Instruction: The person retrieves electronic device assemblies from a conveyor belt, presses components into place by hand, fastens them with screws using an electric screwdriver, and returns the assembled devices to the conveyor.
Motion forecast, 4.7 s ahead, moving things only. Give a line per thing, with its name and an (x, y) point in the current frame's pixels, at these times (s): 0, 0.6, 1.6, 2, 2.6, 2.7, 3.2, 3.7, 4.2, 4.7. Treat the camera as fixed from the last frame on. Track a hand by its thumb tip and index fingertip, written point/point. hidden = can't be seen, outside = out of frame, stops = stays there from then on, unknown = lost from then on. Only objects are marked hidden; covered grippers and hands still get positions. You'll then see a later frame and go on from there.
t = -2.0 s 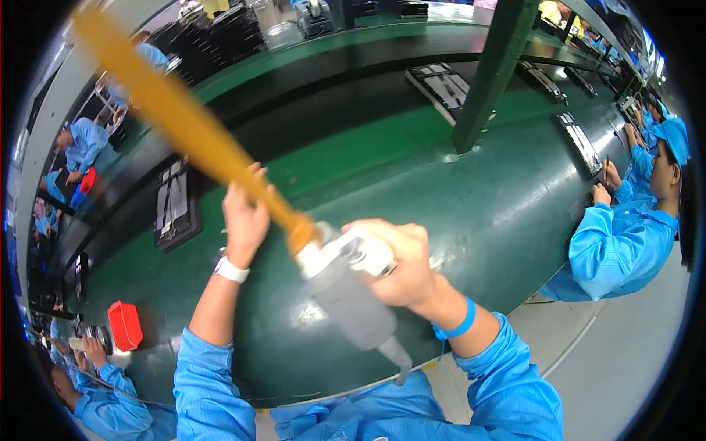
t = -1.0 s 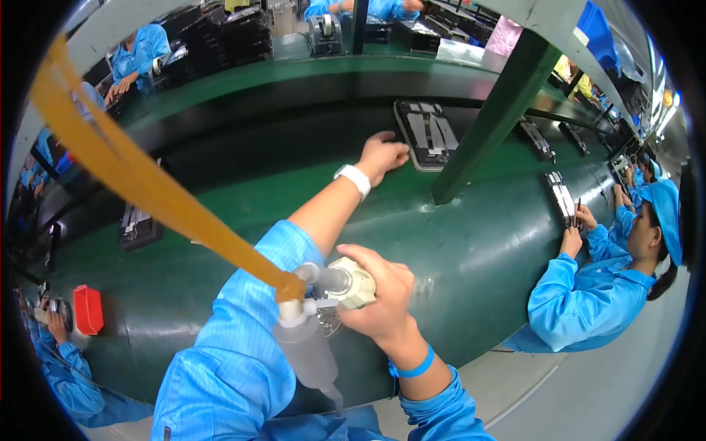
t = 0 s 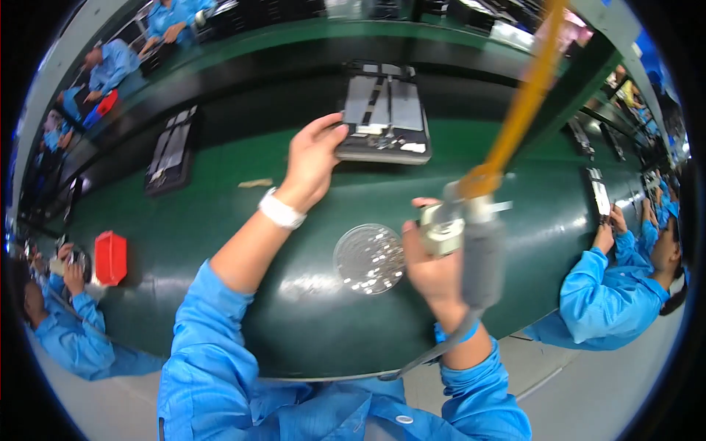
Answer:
pale green electric screwdriver: (443, 228) (463, 216) (350, 260) (332, 261) (418, 267) (422, 267) (412, 263) (302, 253) (285, 267) (369, 254)
open tablet assembly with black frame: (384, 114) (262, 237) (261, 237) (262, 240) (257, 238) (257, 238) (257, 238) (257, 242) (262, 240) (249, 244)
left hand: (345, 127)/(344, 116) (263, 288)/(258, 270) (303, 297)/(302, 286) (302, 297)/(302, 286) (298, 300)/(299, 290) (297, 301)/(298, 289) (296, 301)/(299, 287) (288, 305)/(301, 287) (292, 304)/(301, 289) (291, 301)/(290, 282)
right hand: (405, 230)/(420, 207) (416, 219)/(429, 197) (316, 261)/(315, 226) (307, 262)/(306, 234) (381, 264)/(385, 230) (381, 262)/(387, 232) (370, 259)/(379, 236) (287, 255)/(282, 213) (273, 267)/(277, 238) (331, 244)/(330, 205)

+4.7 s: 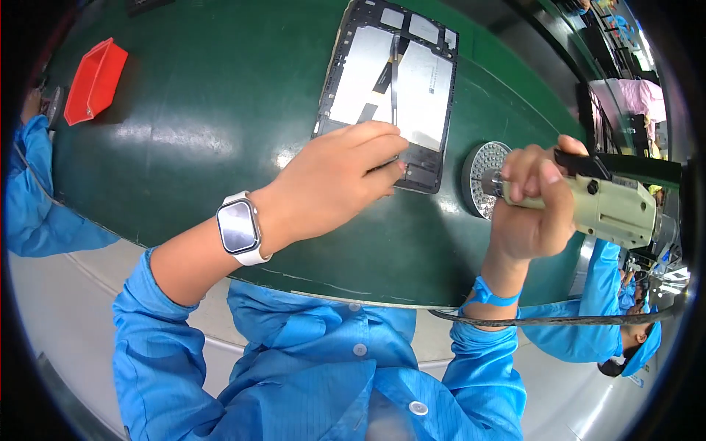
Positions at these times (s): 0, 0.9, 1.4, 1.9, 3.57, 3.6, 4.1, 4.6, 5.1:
pale green electric screwdriver: (598, 206) (593, 202) (568, 199) (568, 169) (543, 194) (544, 193) (559, 193) (585, 198) (589, 195)
open tablet assembly with black frame: (390, 95) (377, 84) outside outside outside stops
open tablet assembly with black frame: hidden hidden hidden hidden (582, 104) (582, 104) (579, 98) (422, 77) (403, 101)
left hand: (380, 191)/(400, 167) (344, 162)/(355, 135) outside outside (541, 118)/(553, 98) (547, 124)/(558, 102) (560, 84)/(556, 73) (334, 105)/(338, 82) (370, 197)/(394, 188)
right hand: (550, 165)/(560, 126) (556, 172)/(566, 148) (517, 176)/(530, 152) (520, 147)/(527, 120) (529, 195)/(567, 167) (530, 196)/(567, 168) (549, 187)/(576, 168) (561, 180)/(579, 170) (562, 175)/(571, 166)

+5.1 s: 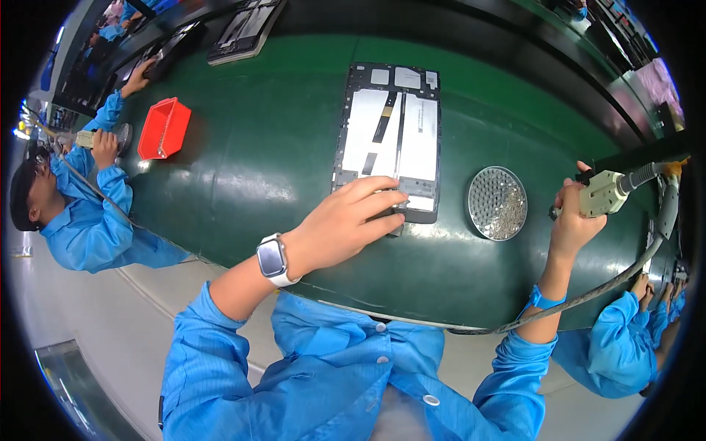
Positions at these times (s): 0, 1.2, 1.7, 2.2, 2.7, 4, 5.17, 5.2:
pale green electric screwdriver: (599, 194) (580, 192) (535, 176) (525, 179) (566, 148) (505, 161) (494, 181) (492, 180)
left hand: (380, 223)/(398, 213) (410, 224)/(418, 205) (407, 224)/(421, 204) (403, 227)/(418, 204) (405, 231)/(418, 203) (407, 225)/(425, 202) (409, 226)/(408, 213) (409, 226)/(408, 213)
right hand: (567, 181)/(576, 169) (533, 173)/(532, 136) (487, 169)/(488, 135) (469, 170)/(478, 143) (526, 134)/(530, 118) (463, 163)/(462, 115) (456, 188)/(468, 129) (454, 188)/(465, 131)

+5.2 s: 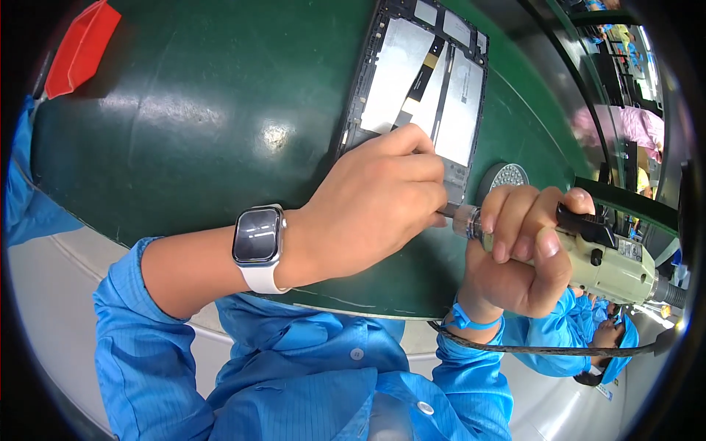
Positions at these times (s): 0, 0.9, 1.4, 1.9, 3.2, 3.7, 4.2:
pale green electric screwdriver: (601, 262) (605, 267) (591, 222) (588, 218) (595, 254) stops
left hand: (427, 222)/(432, 208) (428, 232)/(430, 208) (425, 216)/(449, 173) (423, 204)/(444, 170) (405, 218)/(424, 188) (397, 234)/(412, 203) (404, 221)/(412, 201)
right hand: (553, 241)/(581, 176) (558, 248)/(587, 185) (543, 190)/(554, 138) (520, 181)/(539, 141) (557, 221)/(584, 190) (553, 225)/(579, 191) (590, 264)/(591, 193)

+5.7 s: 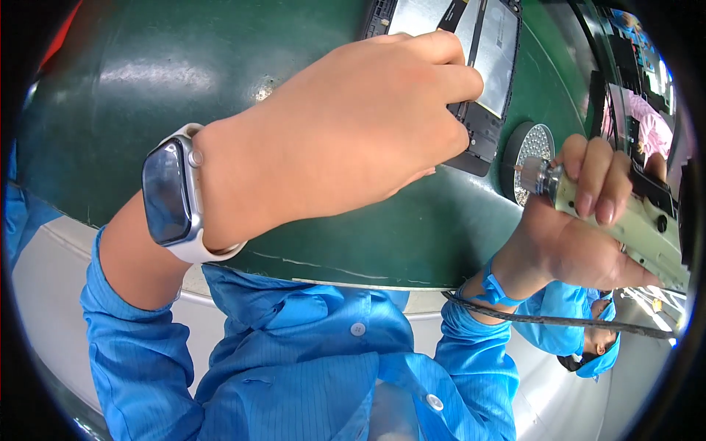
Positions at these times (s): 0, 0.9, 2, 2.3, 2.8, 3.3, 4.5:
pale green electric screwdriver: (631, 226) (618, 212) (622, 210) (620, 206) (622, 205) (637, 247) (612, 220)
open tablet assembly with black frame: (458, 50) hidden (440, 51) (440, 46) (454, 44) (505, 48) outside
right hand: (656, 295)/(659, 160) (647, 292)/(637, 136) (652, 285)/(631, 148) (655, 284)/(624, 140) (652, 296)/(627, 125) (640, 311)/(653, 175) (616, 269)/(616, 163)

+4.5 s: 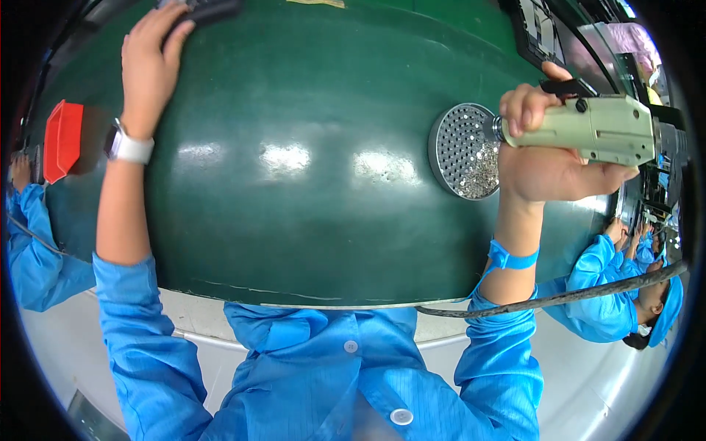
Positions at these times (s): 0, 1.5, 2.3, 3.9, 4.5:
pale green electric screwdriver: (587, 128) (573, 144) (566, 128) (592, 141) (547, 111)
open tablet assembly with black frame: (205, 9) outside stops
open tablet assembly with black frame: (537, 31) (518, 6) outside (326, 48) (315, 51)
left hand: (183, 24)/(182, 3) (495, 54)/(489, 13) (311, 12)/(311, 4) (388, 163)/(391, 147) (388, 163)/(388, 147)
right hand: (629, 183)/(545, 63) (601, 176)/(553, 98) (601, 167)/(536, 83) (628, 194)/(534, 72) (605, 169)/(472, 57)

